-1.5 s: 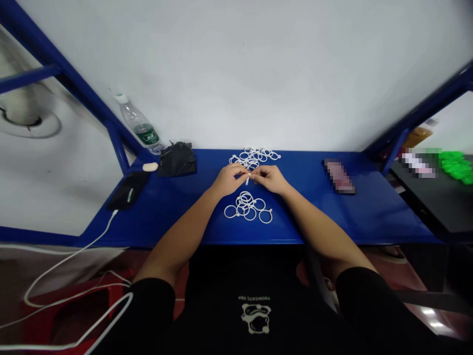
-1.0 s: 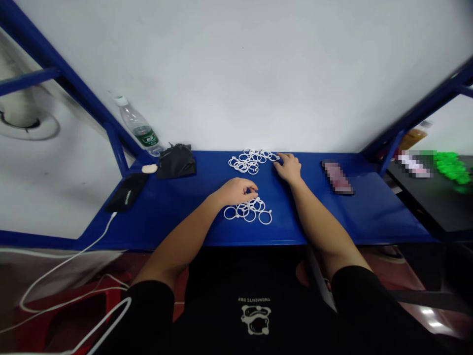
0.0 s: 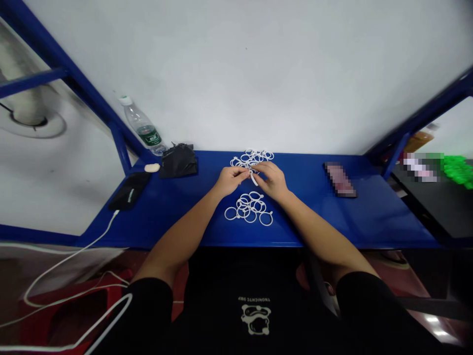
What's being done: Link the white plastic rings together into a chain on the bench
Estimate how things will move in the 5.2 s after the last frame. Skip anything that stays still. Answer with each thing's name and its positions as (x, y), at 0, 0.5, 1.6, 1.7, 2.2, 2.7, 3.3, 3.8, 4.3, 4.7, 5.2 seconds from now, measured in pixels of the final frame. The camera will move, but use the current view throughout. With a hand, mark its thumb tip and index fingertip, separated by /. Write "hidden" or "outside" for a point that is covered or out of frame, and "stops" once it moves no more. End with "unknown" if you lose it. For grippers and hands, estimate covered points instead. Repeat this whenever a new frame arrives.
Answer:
white plastic ring: (253, 178) (251, 178) (256, 196) (256, 196) (256, 196) (256, 196) (256, 196) (256, 196) hidden hidden hidden
white plastic ring: hidden hidden (254, 170) (254, 171) (252, 170) (245, 173) (250, 175) (252, 175) (249, 189) hidden hidden
white plastic ring: hidden hidden hidden hidden hidden hidden hidden hidden (246, 168) (253, 176) (250, 177)
left hand: (251, 172)/(250, 175) (251, 173)/(249, 174) (255, 187)/(256, 187) (252, 182)/(253, 183) (246, 172)/(247, 173) (247, 167)/(246, 164) (251, 175)/(249, 174) (251, 173)/(250, 174) (243, 169)/(243, 172) (252, 185)/(254, 184) (250, 178)/(250, 182)
right hand: (252, 174)/(248, 169) (254, 174)/(251, 177) (260, 176)/(256, 172) (260, 176)/(256, 172) (258, 174)/(255, 176) (252, 177)/(249, 177) (253, 173)/(251, 174) (252, 174)/(251, 176) (252, 183)/(256, 184) (259, 178)/(251, 175) (252, 177)/(249, 177)

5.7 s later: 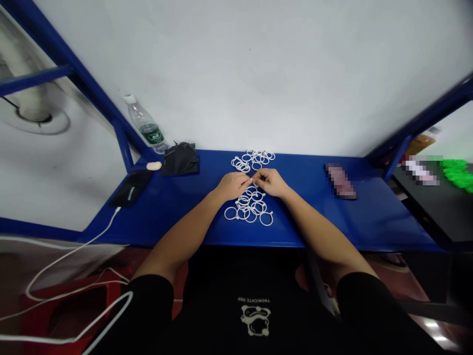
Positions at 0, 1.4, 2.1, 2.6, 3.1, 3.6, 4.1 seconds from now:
white plastic ring: (256, 167) (251, 178) (251, 175) hidden hidden hidden hidden
white plastic ring: hidden hidden (245, 167) (245, 169) (253, 176) (253, 180) (253, 192)
left hand: (250, 181)/(248, 187) (249, 178)/(252, 180) (250, 177)/(248, 179) (242, 175)/(244, 175) (252, 181)/(254, 172) (250, 174)/(251, 178) (241, 176)/(241, 175)
right hand: (253, 180)/(255, 182) (253, 178)/(250, 178) (255, 174)/(252, 176) (252, 179)/(252, 181) (255, 170)/(254, 170) (251, 173)/(253, 176) (251, 178)/(254, 182)

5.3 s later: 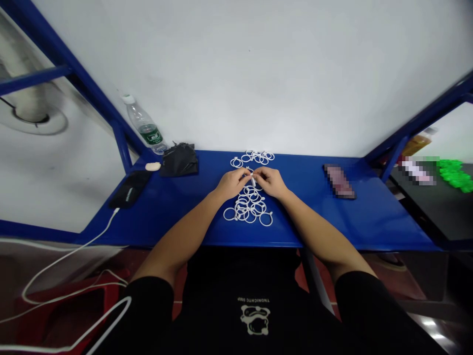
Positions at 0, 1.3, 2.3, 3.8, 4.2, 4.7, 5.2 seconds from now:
white plastic ring: (237, 163) (237, 163) (237, 163) (248, 177) (249, 181) (247, 179) (242, 183)
left hand: (250, 176)/(250, 176) (250, 177)/(249, 172) (250, 174)/(252, 175) (246, 173)/(250, 174) (250, 174)/(250, 177) (247, 170)/(248, 173) (238, 173)/(238, 169)

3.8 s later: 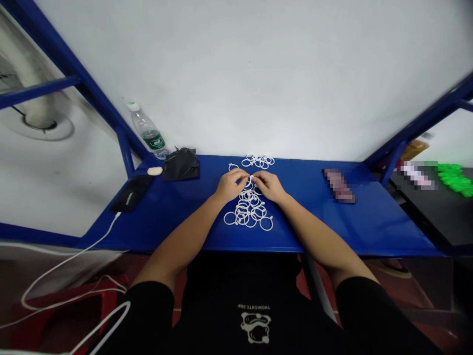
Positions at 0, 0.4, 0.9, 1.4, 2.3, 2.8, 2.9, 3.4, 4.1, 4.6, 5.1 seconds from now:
white plastic ring: (234, 168) (234, 168) (234, 168) (236, 170) (253, 179) (251, 181) (251, 180) (252, 183) (259, 191) stops
white plastic ring: hidden hidden hidden hidden hidden hidden hidden (265, 165) (265, 165) (266, 175) (264, 171)
left hand: (246, 177)/(250, 178) (250, 178)/(250, 181) (247, 175)/(249, 177) (238, 177)/(239, 174) (254, 180)/(254, 172) (250, 175)/(252, 173) (250, 176)/(252, 172) (250, 176)/(252, 174) (250, 181)/(252, 182) stops
right hand: (252, 178)/(250, 180) (252, 180)/(252, 183) (252, 178)/(253, 182) (251, 184)/(253, 187) (254, 179)/(249, 176) (253, 178)/(250, 176) (254, 177)/(251, 174) (253, 178)/(251, 178) (266, 172)/(264, 163) (266, 175)/(264, 166) (265, 174)/(261, 169)

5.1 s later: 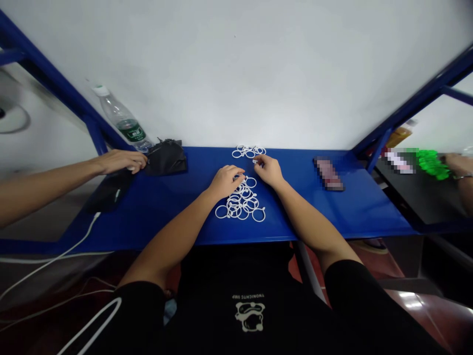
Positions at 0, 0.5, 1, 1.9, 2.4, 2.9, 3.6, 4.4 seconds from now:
white plastic ring: (256, 162) (243, 172) (246, 176) hidden hidden hidden hidden hidden
white plastic ring: hidden hidden hidden (247, 165) (242, 174) (244, 177) (259, 178) hidden
white plastic ring: hidden hidden hidden hidden (257, 150) (257, 150) (256, 153) (251, 170)
right hand: (256, 164)/(252, 159) (245, 169)/(242, 170) (248, 166)/(246, 168) (248, 163)/(244, 159) (241, 170)/(243, 169) (240, 173)/(244, 173) (255, 157)/(256, 148) (251, 171)/(248, 167)

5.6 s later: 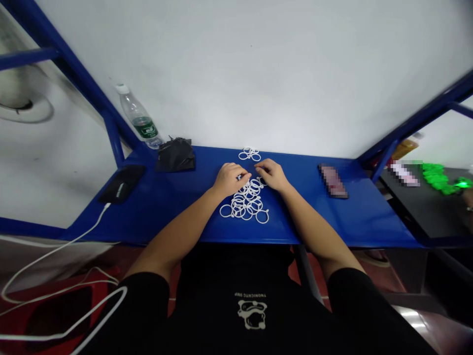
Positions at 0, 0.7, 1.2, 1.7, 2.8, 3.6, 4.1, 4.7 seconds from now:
white plastic ring: (256, 157) (261, 172) (249, 179) (248, 180) hidden hidden hidden hidden
white plastic ring: hidden (254, 151) (254, 151) (254, 151) (260, 166) (253, 163) (255, 167) (263, 161)
white plastic ring: hidden (247, 151) (247, 151) (247, 151) hidden (255, 169) (250, 171) (238, 160)
left hand: (249, 174)/(246, 178) (250, 180)/(249, 179) (248, 177)/(249, 178) (244, 172)/(245, 177) (249, 180)/(249, 178) (249, 180)/(250, 176) (248, 178)/(249, 168) (239, 167)/(236, 169)
right hand: (256, 167)/(252, 167) (259, 173)/(257, 169) (251, 176)/(247, 176) (249, 177)/(247, 178) (264, 169)/(260, 166) (262, 165)/(256, 164) (261, 162)/(259, 161) (270, 154)/(269, 154)

